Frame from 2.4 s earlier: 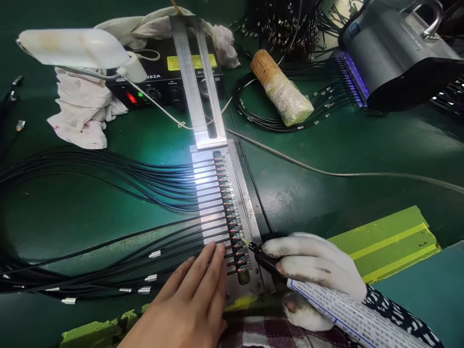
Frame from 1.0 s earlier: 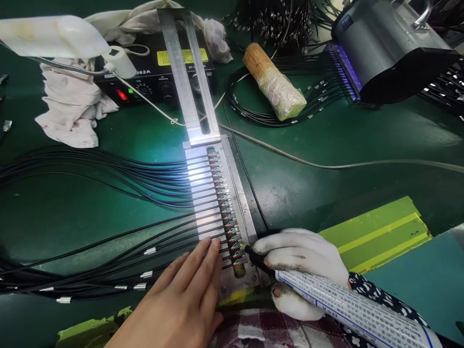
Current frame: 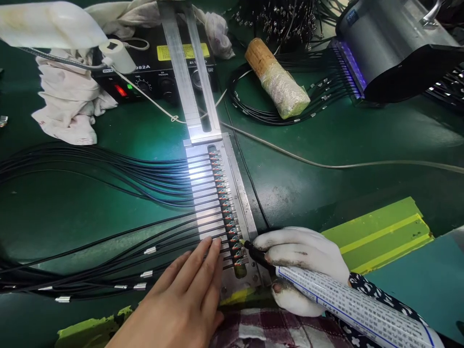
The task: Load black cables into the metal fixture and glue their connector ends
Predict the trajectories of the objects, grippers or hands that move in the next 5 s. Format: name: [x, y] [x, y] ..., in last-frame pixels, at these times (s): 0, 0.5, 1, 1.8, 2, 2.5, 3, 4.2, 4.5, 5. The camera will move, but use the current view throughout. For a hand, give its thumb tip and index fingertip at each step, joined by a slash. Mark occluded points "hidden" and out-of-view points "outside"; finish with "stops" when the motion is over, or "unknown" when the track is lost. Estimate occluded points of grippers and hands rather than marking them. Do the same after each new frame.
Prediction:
glue syringe: [328, 294] [340, 320] [335, 315] [339, 321] [338, 319] [332, 313] outside outside outside [344, 341]
left hand: [222, 299]/[228, 266] [235, 323]/[236, 277] [236, 320]/[236, 279] [233, 318]/[234, 279] [233, 319]/[234, 278] [239, 321]/[235, 278] [236, 334]/[238, 286] [232, 334]/[237, 286] [229, 334]/[235, 288] [236, 334]/[236, 288]
right hand: [272, 286]/[268, 265] [284, 311]/[276, 284] [277, 300]/[270, 279] [280, 308]/[273, 286] [277, 306]/[272, 284] [276, 301]/[270, 280] [292, 339]/[281, 302] [284, 327]/[276, 302] [282, 327]/[275, 301] [280, 320]/[274, 295]

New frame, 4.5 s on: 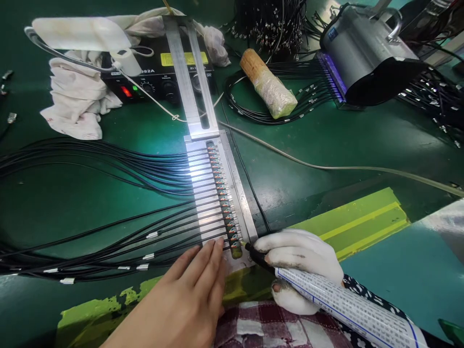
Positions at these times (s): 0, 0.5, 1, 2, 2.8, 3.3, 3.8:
glue syringe: [326, 295] [322, 289] [336, 310] [327, 305] stops
left hand: [226, 308]/[231, 268] [232, 306]/[233, 267] [235, 316]/[238, 277] [240, 325]/[238, 282] [236, 316]/[240, 279] stops
right hand: [272, 286]/[266, 267] [270, 280]/[265, 262] [279, 293]/[272, 273] [272, 294]/[267, 274] stops

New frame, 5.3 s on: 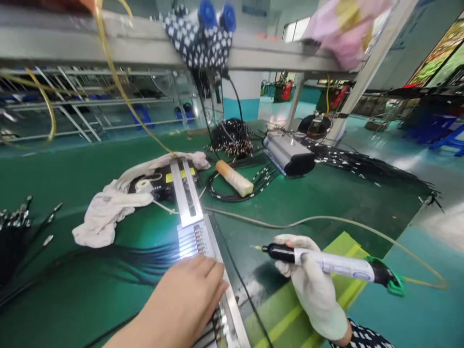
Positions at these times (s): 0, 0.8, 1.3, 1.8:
glue syringe: [334, 264] [320, 197] [248, 213] [224, 174]
plastic-wrapped cardboard tube: [234, 179] [233, 245] [229, 242] [224, 238]
left hand: [222, 286]/[225, 281] [217, 249]/[223, 237] unknown
right hand: [303, 252]/[292, 245] [321, 185]/[301, 192] [231, 230]/[211, 241] [220, 220]/[216, 213]

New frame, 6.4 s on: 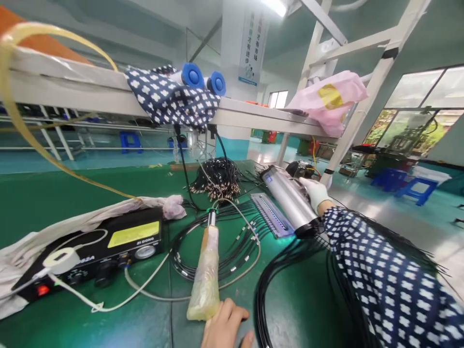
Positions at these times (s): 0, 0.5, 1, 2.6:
silver UV curing lamp: [291, 198] [351, 236] [346, 237] [360, 246]
right hand: [298, 180]/[300, 181] [347, 206]/[347, 209] [344, 208]/[344, 210] [277, 221]/[279, 220]

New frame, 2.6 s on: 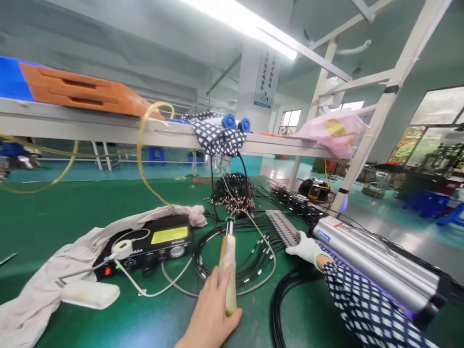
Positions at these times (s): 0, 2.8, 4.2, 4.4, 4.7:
slotted metal fixture tray: [285, 230] outside outside stops
bunch of black cables: [209, 237] [209, 237] hidden outside outside
left hand: [233, 308]/[230, 265] [151, 320]/[154, 321] outside outside outside

